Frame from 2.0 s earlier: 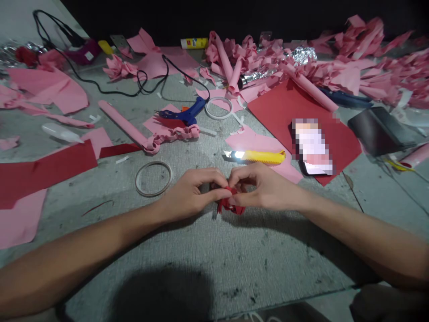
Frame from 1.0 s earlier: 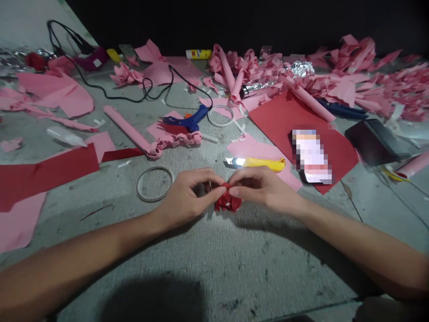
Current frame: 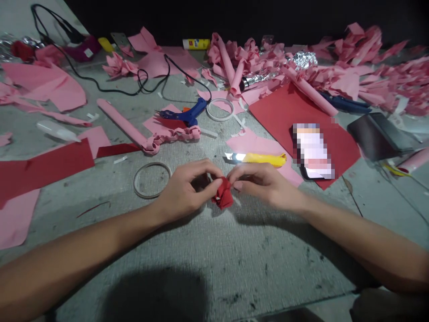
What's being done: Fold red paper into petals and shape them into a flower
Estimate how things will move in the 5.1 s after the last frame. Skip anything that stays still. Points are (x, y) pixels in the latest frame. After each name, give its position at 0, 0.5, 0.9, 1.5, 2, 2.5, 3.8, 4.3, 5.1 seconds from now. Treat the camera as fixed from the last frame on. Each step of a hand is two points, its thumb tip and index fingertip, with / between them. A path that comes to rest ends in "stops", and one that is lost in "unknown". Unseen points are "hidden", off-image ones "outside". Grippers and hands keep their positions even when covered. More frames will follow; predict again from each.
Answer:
red paper flower: (224, 194) (223, 196) (227, 199) (232, 197) (234, 196) (238, 205) (234, 205) (234, 211) (232, 218)
left hand: (222, 180)/(223, 184) (223, 183)/(225, 186) (227, 189)/(229, 191) (231, 196)/(233, 185) (228, 188)/(229, 192) (230, 199)/(230, 204) (227, 197)/(225, 202) (228, 199)/(227, 205) (228, 207)/(230, 211)
right hand: (232, 185)/(229, 190) (231, 190)/(227, 194) (234, 192)/(232, 199) (231, 191)/(233, 195) (233, 188)/(235, 189) (233, 197)/(234, 198) (228, 198)/(230, 199) (232, 203)/(230, 201) (238, 204)/(234, 206)

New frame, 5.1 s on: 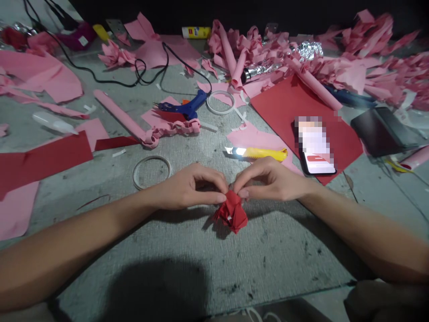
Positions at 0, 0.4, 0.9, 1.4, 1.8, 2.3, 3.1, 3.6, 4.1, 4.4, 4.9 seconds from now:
red paper flower: (231, 212) (230, 212) (226, 214) (228, 210) (228, 211) (228, 208) (230, 206) (229, 205) (229, 207) (228, 205) (232, 203)
left hand: (227, 200)/(229, 205) (227, 199)/(224, 204) (228, 203)/(229, 207) (224, 198)/(225, 204) (225, 198)/(224, 205) (223, 194)/(223, 199) stops
right hand: (238, 198)/(233, 200) (236, 201)/(223, 189) (235, 208)/(210, 183) (235, 199)/(225, 197) (232, 202)/(230, 202) (236, 196)/(231, 201) (227, 206)/(226, 190) (230, 200)/(226, 191) (236, 192)/(232, 189) (234, 195)/(230, 191) (234, 192)/(232, 188)

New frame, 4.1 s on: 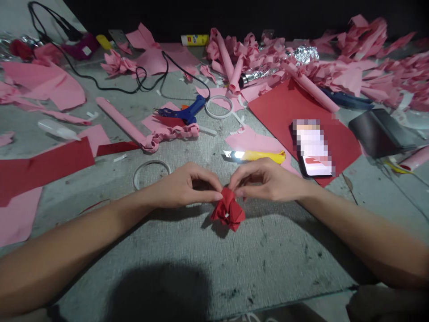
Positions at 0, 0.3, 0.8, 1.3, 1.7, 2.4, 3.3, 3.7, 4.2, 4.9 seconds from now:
red paper flower: (228, 210) (226, 209) (231, 207) (230, 204) (230, 209) (233, 202) (230, 203) (230, 199) (230, 193) (233, 200)
left hand: (222, 198)/(221, 202) (221, 199)/(222, 202) (226, 197)/(221, 205) (227, 190)/(223, 197) (229, 198)/(230, 200) (227, 187)/(226, 193) (219, 193)/(220, 197) (225, 190)/(226, 195) (223, 185)/(224, 190) (227, 190)/(225, 197)
right hand: (235, 195)/(230, 192) (232, 199)/(228, 194) (232, 195)/(231, 192) (226, 196)/(228, 192) (230, 206)/(232, 200) (236, 188)/(231, 195) (238, 193)/(230, 197) (234, 188)/(230, 195) stops

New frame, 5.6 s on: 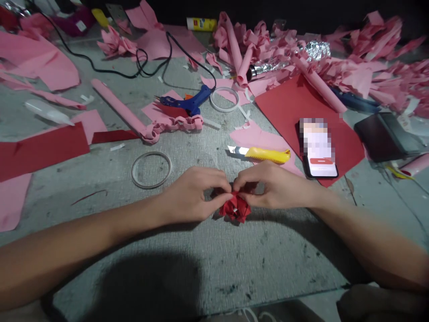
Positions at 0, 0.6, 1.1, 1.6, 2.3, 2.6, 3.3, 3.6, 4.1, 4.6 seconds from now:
red paper flower: (235, 207) (235, 203) (237, 188) (235, 188) (233, 202) (234, 200) (235, 205) (236, 204) (236, 203) (232, 198)
left hand: (232, 194)/(230, 201) (229, 190)/(227, 198) (231, 185)/(232, 180) (225, 182)/(235, 173) (227, 196)/(228, 200) (225, 194)/(222, 198) (226, 192)/(226, 198) (224, 188)/(218, 196) (226, 189)/(222, 194) (222, 186)/(228, 189)
right hand: (240, 200)/(235, 201) (235, 193)/(234, 196) (237, 179)/(238, 182) (235, 179)/(236, 182) (233, 194)/(230, 196) (233, 192)/(228, 196) (232, 192)/(232, 196) (231, 192)/(230, 195) (230, 191)/(231, 193) (234, 190)/(234, 188)

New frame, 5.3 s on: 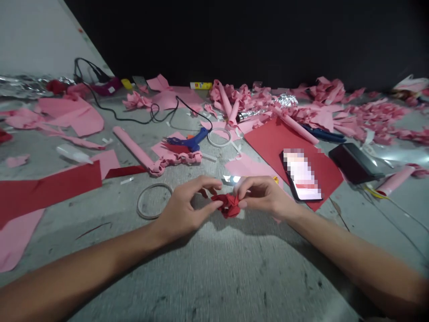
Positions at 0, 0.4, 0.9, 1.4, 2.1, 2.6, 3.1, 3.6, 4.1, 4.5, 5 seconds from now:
red paper flower: (228, 205) (222, 213) (225, 212) (227, 197) (230, 203) (234, 206) (225, 211) (228, 206) (225, 200) (224, 191) (223, 189)
left hand: (220, 199)/(223, 188) (219, 201)/(225, 204) (220, 207)/(229, 205) (219, 198)/(225, 185) (218, 196)/(221, 199) (221, 202)/(221, 206) (213, 201)/(212, 208) (222, 200)/(225, 201) (222, 201)/(226, 193) (219, 193)/(221, 177) (221, 198)/(226, 177)
right hand: (237, 206)/(241, 200) (228, 211)/(228, 201) (227, 201)/(226, 202) (232, 193)/(232, 192) (237, 193)/(235, 195) (236, 193)/(236, 195) (231, 205)/(230, 206) (234, 196)/(233, 198) (232, 194)/(228, 189) (232, 195)/(227, 178) (229, 196)/(224, 177)

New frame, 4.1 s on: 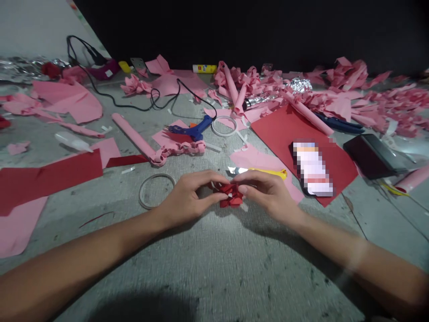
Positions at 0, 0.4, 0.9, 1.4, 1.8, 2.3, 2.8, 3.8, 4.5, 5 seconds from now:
red paper flower: (230, 194) (229, 185) (228, 183) (229, 186) (229, 188) (230, 190) (231, 192) (228, 183) (227, 191) (224, 197)
left hand: (227, 195)/(232, 187) (224, 187)/(226, 170) (226, 192)/(231, 170) (228, 198)/(232, 180) (226, 196)/(235, 183) (228, 199)/(233, 188) (230, 202)/(235, 190) (227, 193)/(229, 174) (225, 192)/(239, 180) (228, 204)/(242, 186)
right hand: (238, 188)/(234, 183) (238, 190)/(233, 171) (235, 190)/(230, 170) (237, 191)/(239, 178) (239, 190)/(236, 190) (243, 187)/(237, 187) (244, 186)/(236, 187) (250, 181)/(248, 172) (241, 198)/(232, 191) (242, 200)/(237, 204)

